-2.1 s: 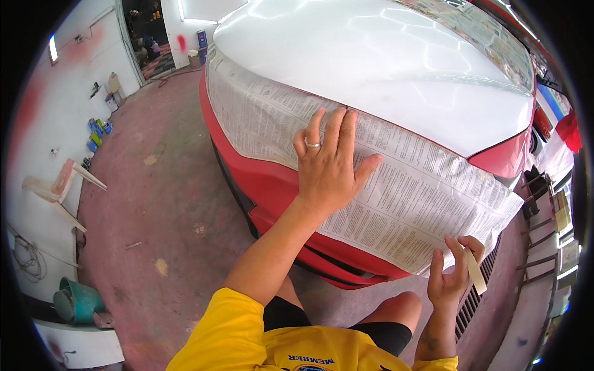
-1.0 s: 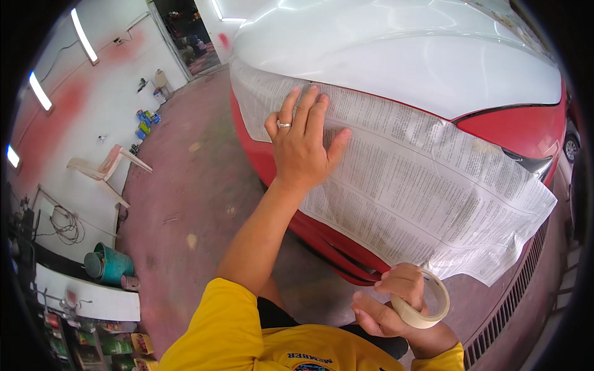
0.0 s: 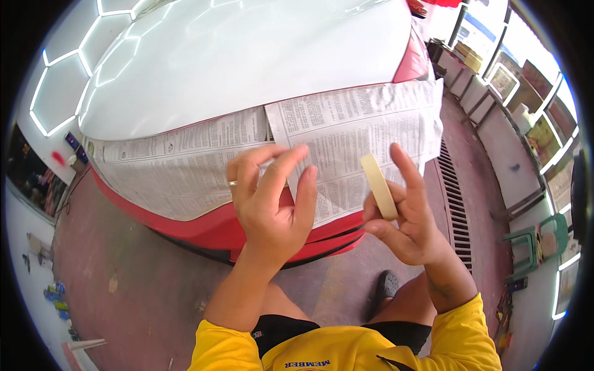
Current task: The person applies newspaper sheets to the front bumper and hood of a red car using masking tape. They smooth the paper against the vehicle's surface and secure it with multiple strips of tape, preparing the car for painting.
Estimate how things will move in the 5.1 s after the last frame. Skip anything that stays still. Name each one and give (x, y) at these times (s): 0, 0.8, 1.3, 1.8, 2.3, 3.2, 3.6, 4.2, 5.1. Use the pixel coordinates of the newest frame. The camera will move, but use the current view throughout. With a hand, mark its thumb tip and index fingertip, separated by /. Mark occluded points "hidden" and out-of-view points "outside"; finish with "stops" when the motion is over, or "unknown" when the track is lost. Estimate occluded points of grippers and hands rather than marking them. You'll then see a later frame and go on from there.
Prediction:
roll of masking tape: (379, 187) (374, 217) (358, 215) (350, 166) (481, 132) (379, 74) (375, 71) (374, 63) (363, 78)
strip of masking tape: hidden hidden hidden hidden (278, 180) (282, 116) (277, 116) (281, 104) (284, 111)
left hand: (312, 175)/(301, 152) (362, 241)/(354, 222) (332, 226)/(330, 219) (284, 201)/(275, 199) (266, 157)/(254, 159) (264, 120)/(252, 118) (258, 122)/(253, 118) (258, 122)/(258, 112) (252, 124)/(257, 115)
right hand: (382, 220)/(391, 141) (378, 248)/(366, 186) (358, 251)/(343, 192) (352, 172)/(334, 137) (418, 119)/(439, 101) (321, 117)/(311, 108) (316, 111)/(308, 103) (316, 101)/(312, 95) (321, 110)/(313, 102)

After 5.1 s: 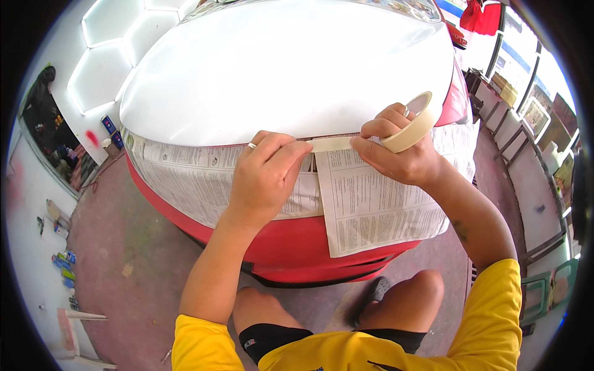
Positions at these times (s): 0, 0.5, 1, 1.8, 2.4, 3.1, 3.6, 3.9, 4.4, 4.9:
roll of masking tape: (408, 122) (400, 116) (398, 121) (389, 125) (382, 129) (415, 144) (409, 152) (398, 160) (392, 162) (492, 224)
strip of masking tape: (330, 144) (326, 141) (326, 141) (319, 142) (320, 142) (325, 141) stops
left hand: (300, 152)/(306, 145) (295, 148)/(300, 143) (295, 148)/(300, 144) (293, 156)/(303, 142) (292, 154)/(307, 141) (292, 174)/(287, 145) (318, 186)/(300, 149) (320, 189)/(300, 147) (315, 180)/(310, 146) (276, 204)/(273, 189)
right hand: (365, 149)/(360, 140) (362, 145)/(362, 140) (363, 146)/(360, 140) (355, 150)/(335, 142) (351, 151)/(327, 140) (365, 172)/(353, 139) (355, 184)/(349, 144) (343, 190)/(336, 146) (333, 184)/(325, 146) (454, 204)/(460, 190)

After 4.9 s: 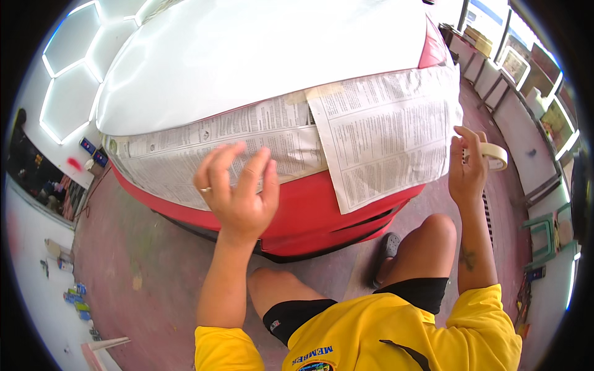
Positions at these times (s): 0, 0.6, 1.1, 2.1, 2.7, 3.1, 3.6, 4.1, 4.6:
roll of masking tape: (490, 156) (446, 165) (476, 146) (471, 89) (455, 74) (455, 76) (453, 75) (451, 72) (453, 67)
newspaper sheet: (385, 136) (394, 126) (397, 114) (409, 110) (402, 113) (412, 115) (408, 113) stops
left hand: (275, 167)/(269, 151) (360, 193)/(383, 149) (350, 195)/(362, 154) (369, 202)/(362, 155) (374, 200)/(368, 158) (449, 77)/(437, 76) (435, 66)/(430, 73) (431, 66)/(429, 66) (430, 71)/(427, 67)
right hand: (449, 141)/(452, 127) (403, 167)/(407, 137) (453, 129)/(455, 119) (454, 72)/(444, 69) (428, 56)/(427, 59) (429, 55)/(429, 60) (431, 49)/(427, 54) (431, 47)/(426, 53) (426, 46)/(427, 54)

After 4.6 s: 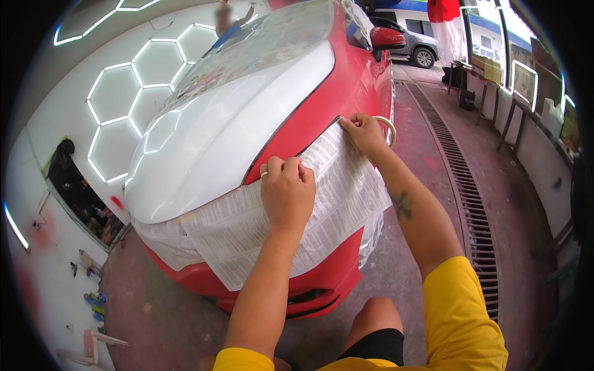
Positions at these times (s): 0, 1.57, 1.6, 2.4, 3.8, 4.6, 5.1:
roll of masking tape: (383, 132) (375, 144) (379, 143) (385, 147) hidden (374, 158) (342, 179)
newspaper sheet: (292, 209) (294, 211) (296, 207) (267, 217) (276, 211) (269, 199) (260, 198)
left hand: (300, 165)/(296, 162) (303, 182)/(299, 167) (305, 186)/(300, 170) (312, 200)/(300, 197) (296, 191)/(290, 188) (338, 193)/(314, 180) (336, 182)/(322, 182)
right hand: (338, 121)/(344, 130) (333, 130)/(345, 119) (335, 133)/(347, 121) (345, 166)/(346, 146) (370, 184)/(339, 150) (380, 165)/(362, 151) (360, 188)/(346, 185)

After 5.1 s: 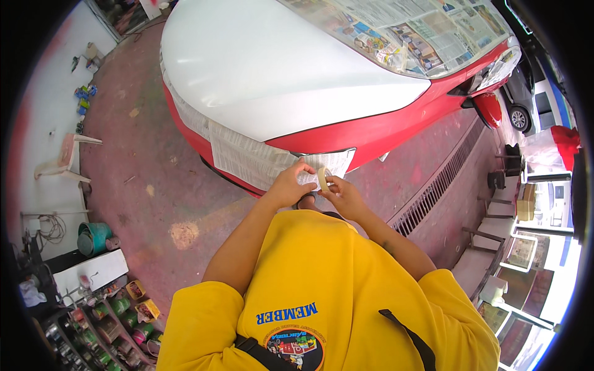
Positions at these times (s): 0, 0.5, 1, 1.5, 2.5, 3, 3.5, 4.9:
roll of masking tape: (323, 179) (314, 178) (317, 178) (321, 180) (345, 173) (352, 172) (335, 184) (312, 182)
strip of masking tape: hidden hidden hidden hidden hidden (332, 170) (313, 161) (298, 159)
left hand: (314, 187)/(311, 174) (313, 188)/(308, 174) (313, 186)/(308, 170) (315, 183)/(308, 171) (310, 173)/(307, 173) (321, 175)/(316, 174) (303, 164)/(303, 166) (289, 159)/(281, 155)
right hand: (323, 195)/(322, 182) (316, 193)/(313, 172) (315, 192)/(313, 171) (319, 193)/(317, 171) (332, 177)/(332, 165) (362, 162)/(366, 154) (330, 161)/(326, 165) (306, 159)/(308, 164)

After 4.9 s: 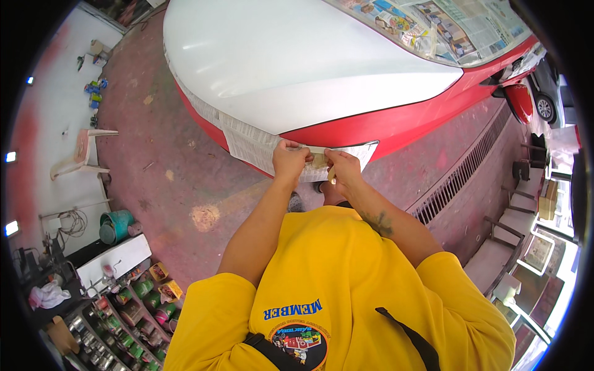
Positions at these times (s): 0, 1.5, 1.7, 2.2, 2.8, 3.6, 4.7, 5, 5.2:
left hand: (307, 149)/(299, 145) (304, 145)/(295, 146) (304, 146)/(296, 146) (296, 149)/(295, 152) (305, 148)/(305, 150) (303, 144)/(305, 148) (319, 161)/(318, 148) stops

